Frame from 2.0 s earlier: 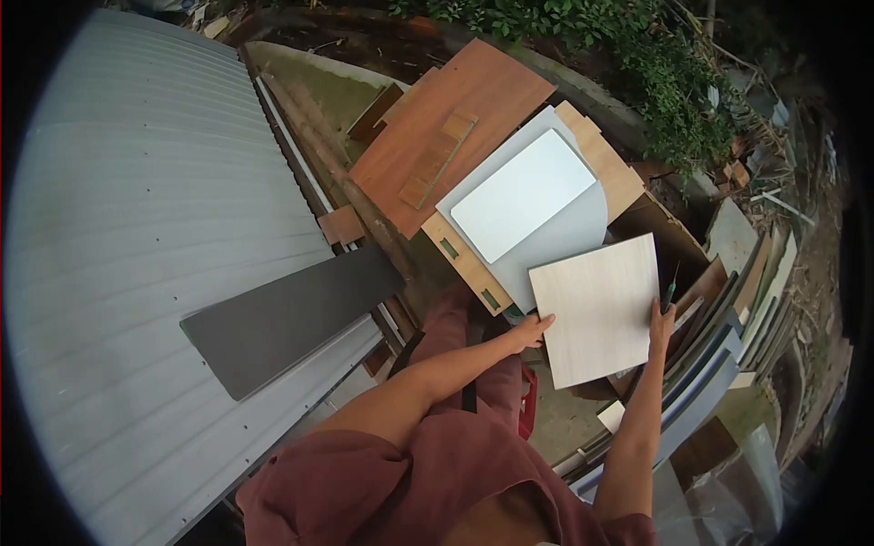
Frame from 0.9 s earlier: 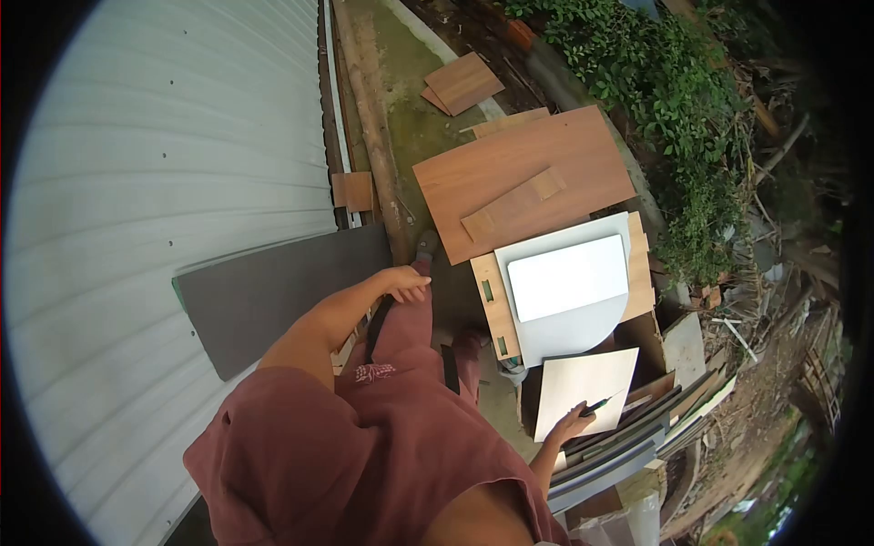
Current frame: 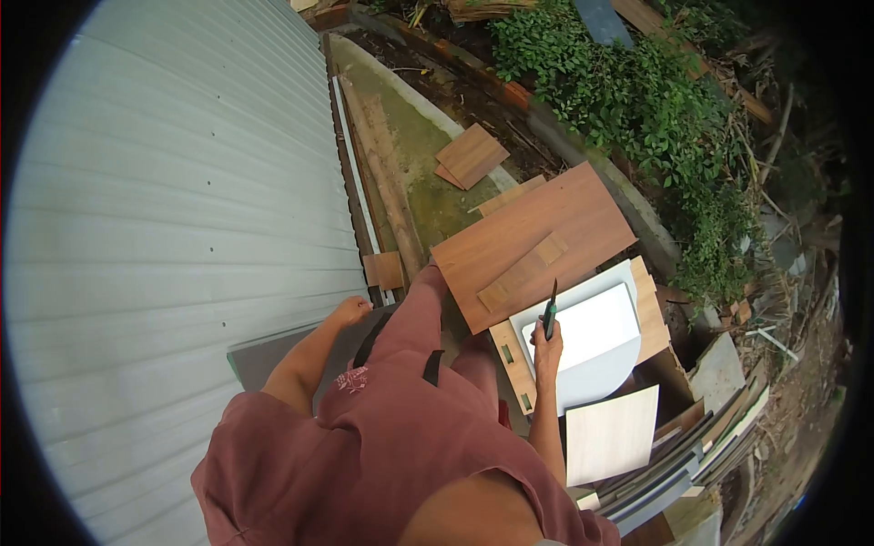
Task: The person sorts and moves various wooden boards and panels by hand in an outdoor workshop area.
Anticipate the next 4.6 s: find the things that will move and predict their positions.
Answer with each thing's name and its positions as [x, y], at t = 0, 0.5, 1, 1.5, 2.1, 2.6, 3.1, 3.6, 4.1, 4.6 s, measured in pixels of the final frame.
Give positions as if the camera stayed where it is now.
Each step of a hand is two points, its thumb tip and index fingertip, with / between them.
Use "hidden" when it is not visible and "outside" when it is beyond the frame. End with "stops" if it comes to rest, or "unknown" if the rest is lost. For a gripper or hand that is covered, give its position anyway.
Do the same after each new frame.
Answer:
green and black utility knife: [550, 313] [485, 158] [475, 177] [486, 179] [484, 185] [453, 157] [528, 131] [605, 354] [587, 439] [563, 447]
stack of brown square wood panels: [471, 156] [471, 156] [471, 156] [473, 156] [469, 162] [435, 138] [496, 96] [610, 276] [619, 364] [600, 378]
left hand: [372, 304]/[368, 308] [386, 209]/[380, 208] [427, 128]/[417, 129] [454, 147]/[441, 145] [449, 157]/[438, 162] [405, 136]/[400, 143] [433, 104]/[431, 109] [580, 262]/[567, 252] [603, 352]/[596, 338] [588, 369]/[579, 352]
right hand: [540, 323]/[540, 320] [470, 153]/[472, 160] [470, 172]/[468, 175] [478, 175]/[481, 180] [482, 177]/[479, 183] [449, 155]/[450, 164] [524, 122]/[526, 136] [611, 339]/[600, 342] [596, 428]/[588, 423] [577, 440]/[569, 432]

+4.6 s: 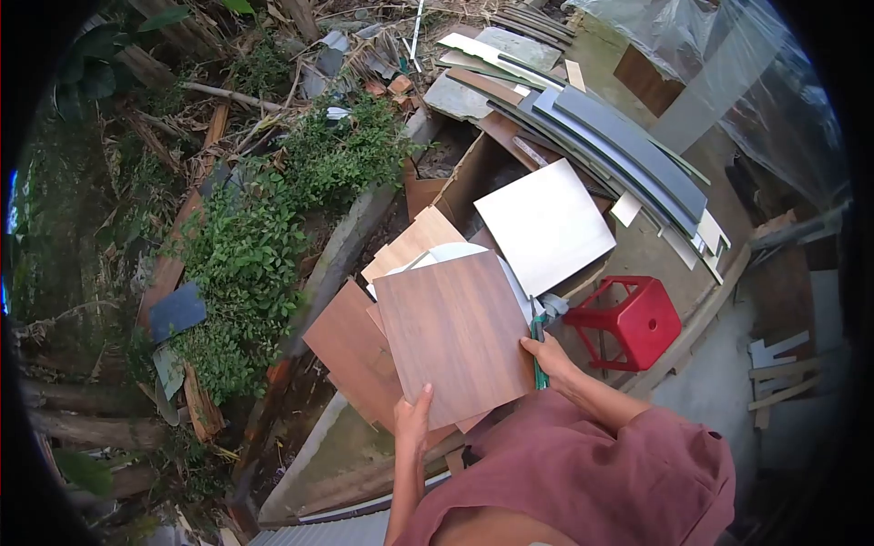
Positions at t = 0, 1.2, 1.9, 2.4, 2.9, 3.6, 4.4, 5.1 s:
green and black utility knife: [539, 343] [584, 199] [589, 226] [616, 302] [577, 308] [499, 318] [514, 331] [518, 315]
stack of brown square wood panels: [453, 339] [551, 196] stops
white rectangular board: [457, 253] [457, 253] [457, 253] [457, 253] [455, 319] [459, 308] [489, 373] [516, 284]
left hand: [431, 386]/[427, 381] [554, 237]/[522, 240] [497, 423]/[498, 424] [485, 353]/[447, 366] [475, 346]/[437, 361] [469, 350]/[466, 361] [422, 361]/[413, 353] [494, 336]/[477, 325]
right hand: [523, 338]/[525, 335] [583, 201]/[586, 187] [582, 227]/[579, 230] [612, 307]/[614, 309] [573, 317]/[573, 318] [493, 326]/[497, 327] [507, 336]/[499, 338] [546, 325]/[518, 302]

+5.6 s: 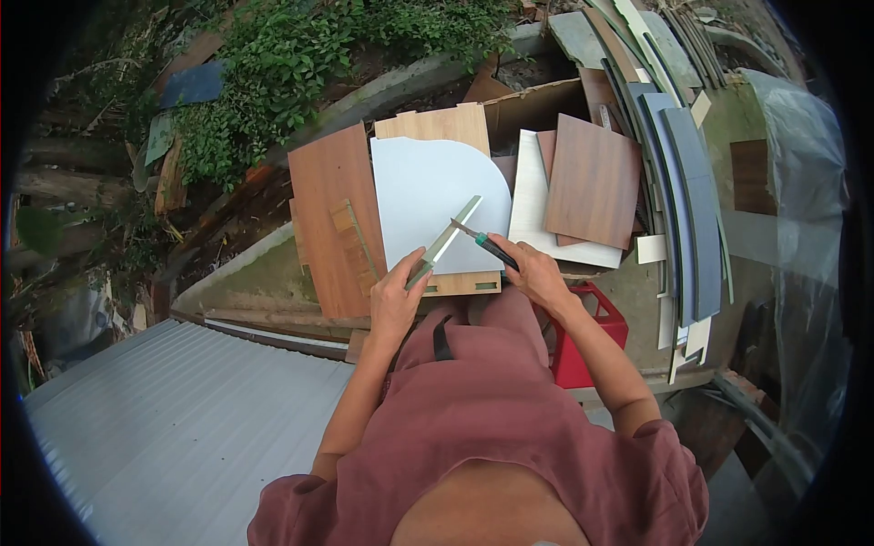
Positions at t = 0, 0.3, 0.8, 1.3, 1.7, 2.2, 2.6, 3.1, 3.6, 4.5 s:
green and black utility knife: [486, 244] [506, 228] [473, 303] [518, 236] [512, 248] [475, 265] [498, 250] [525, 252] [469, 233] [481, 270]
white rectangular board: [445, 240] [447, 254] [447, 270] [448, 279] [410, 259] [404, 253] [446, 270] [461, 238] [439, 232] [377, 242]
left hand: [428, 272]/[420, 250] [424, 295]/[421, 266] [428, 313]/[425, 284] [433, 320]/[437, 294] [396, 282]/[362, 253] [382, 259]/[348, 227] [453, 288]/[414, 237] [457, 257]/[444, 239] [437, 253]/[428, 235] [321, 266]/[308, 238]
right hand: [509, 269]/[495, 234] [521, 245]/[509, 217] [508, 320]/[476, 291] [535, 251]/[519, 227] [522, 268]/[519, 240] [483, 293]/[482, 258] [494, 282]/[501, 247] [527, 279]/[542, 247] [484, 262]/[485, 228] [487, 280]/[482, 259]

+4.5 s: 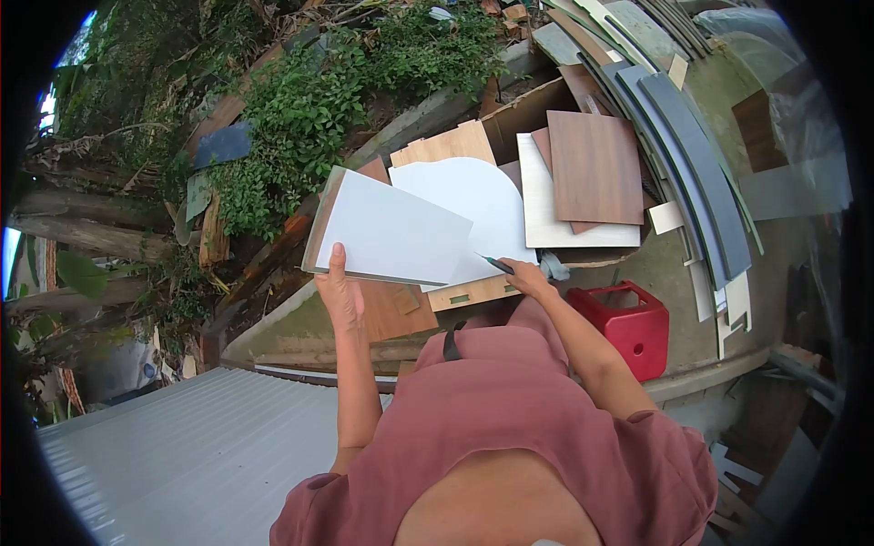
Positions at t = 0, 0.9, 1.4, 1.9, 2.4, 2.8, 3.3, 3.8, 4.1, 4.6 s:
green and black utility knife: [501, 265] [530, 242] [611, 259] [630, 219] [645, 193] [604, 186] [476, 166] [467, 169] stops
white rectangular board: [391, 232] [443, 260] [527, 244] [592, 184] [604, 150] [594, 162] stops
light grey curved panel: [466, 207] [466, 207] [466, 207] [466, 207] [466, 207] [454, 215] [437, 219] stops
left hand: [339, 245]/[331, 230] [363, 278]/[374, 268] [477, 199]/[481, 198] [559, 121]/[562, 128] [586, 114]/[580, 118] [443, 271]/[450, 277] [429, 282]/[440, 283] [420, 287]/[430, 288] [410, 266]/[404, 274] [403, 246]/[410, 258]
right hand: [508, 273]/[501, 254] [520, 250]/[526, 230] [599, 275]/[597, 268] [625, 227]/[632, 222] [640, 200]/[648, 197] [601, 199]/[602, 193] [482, 177]/[483, 166] [473, 180]/[476, 171] [474, 183]/[475, 174] [467, 179]/[473, 174]

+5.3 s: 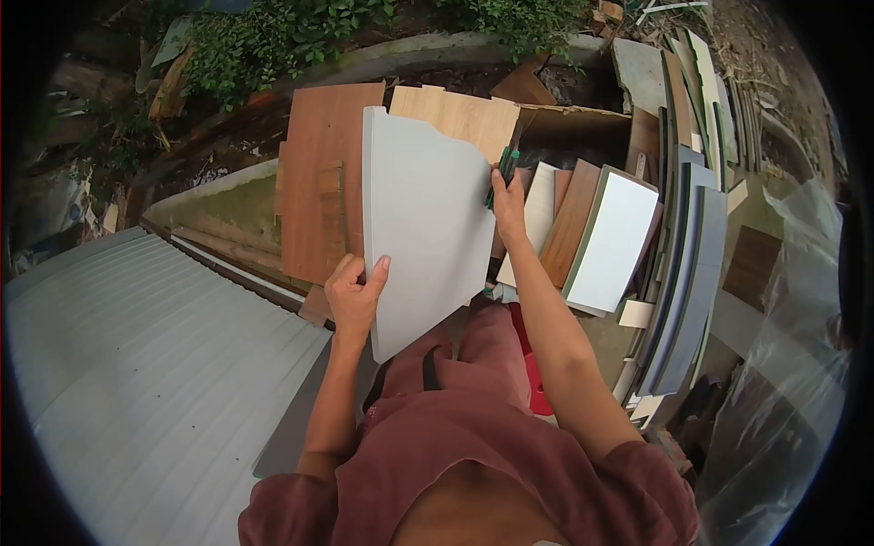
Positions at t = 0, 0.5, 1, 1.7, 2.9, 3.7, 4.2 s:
green and black utility knife: [503, 175] [501, 202] [543, 185] [533, 204] [455, 280] [455, 227] [539, 257]
light grey curved panel: [425, 218] [451, 218] [468, 234] [469, 237] [335, 226] [330, 249] [378, 329]
left hand: [388, 259]/[362, 283] [406, 270]/[382, 280] [412, 269]/[393, 272] [418, 272]/[399, 276] [276, 260]/[282, 241] [318, 282]/[315, 266] [379, 333]/[377, 310]
right hand: [496, 171]/[495, 169] [498, 195]/[494, 189] [543, 210]/[542, 197] [539, 224]/[541, 213] [455, 292]/[458, 290] [425, 220]/[431, 223] [520, 253]/[496, 238]

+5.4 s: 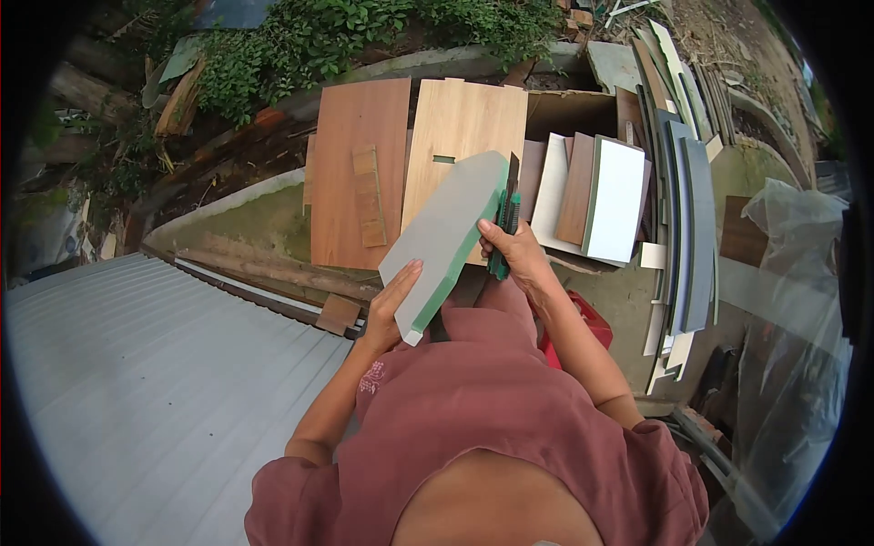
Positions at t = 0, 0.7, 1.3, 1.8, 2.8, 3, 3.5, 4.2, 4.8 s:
green and black utility knife: [507, 224] [430, 292] [450, 269] [485, 212] [484, 175] [478, 177] [479, 177] [521, 252] [410, 174]
light grey curved panel: [448, 242] [422, 227] [430, 214] [437, 218] [444, 194] [445, 189] [450, 183] [402, 210] [308, 306]
left hand: [423, 300]/[422, 268] [398, 290]/[390, 253] [402, 279]/[395, 246] [407, 278]/[402, 249] [418, 252]/[398, 243] [418, 245]/[397, 237] [423, 240]/[402, 234] [397, 276]/[390, 268] [282, 362]/[283, 357]
right hand: [481, 221]/[485, 229] [444, 308]/[443, 278] [474, 281]/[466, 254] [507, 229]/[504, 205] [486, 189]/[485, 190] [479, 193]/[478, 196] [487, 192]/[488, 196] [510, 240]/[511, 246] [397, 186]/[412, 183]

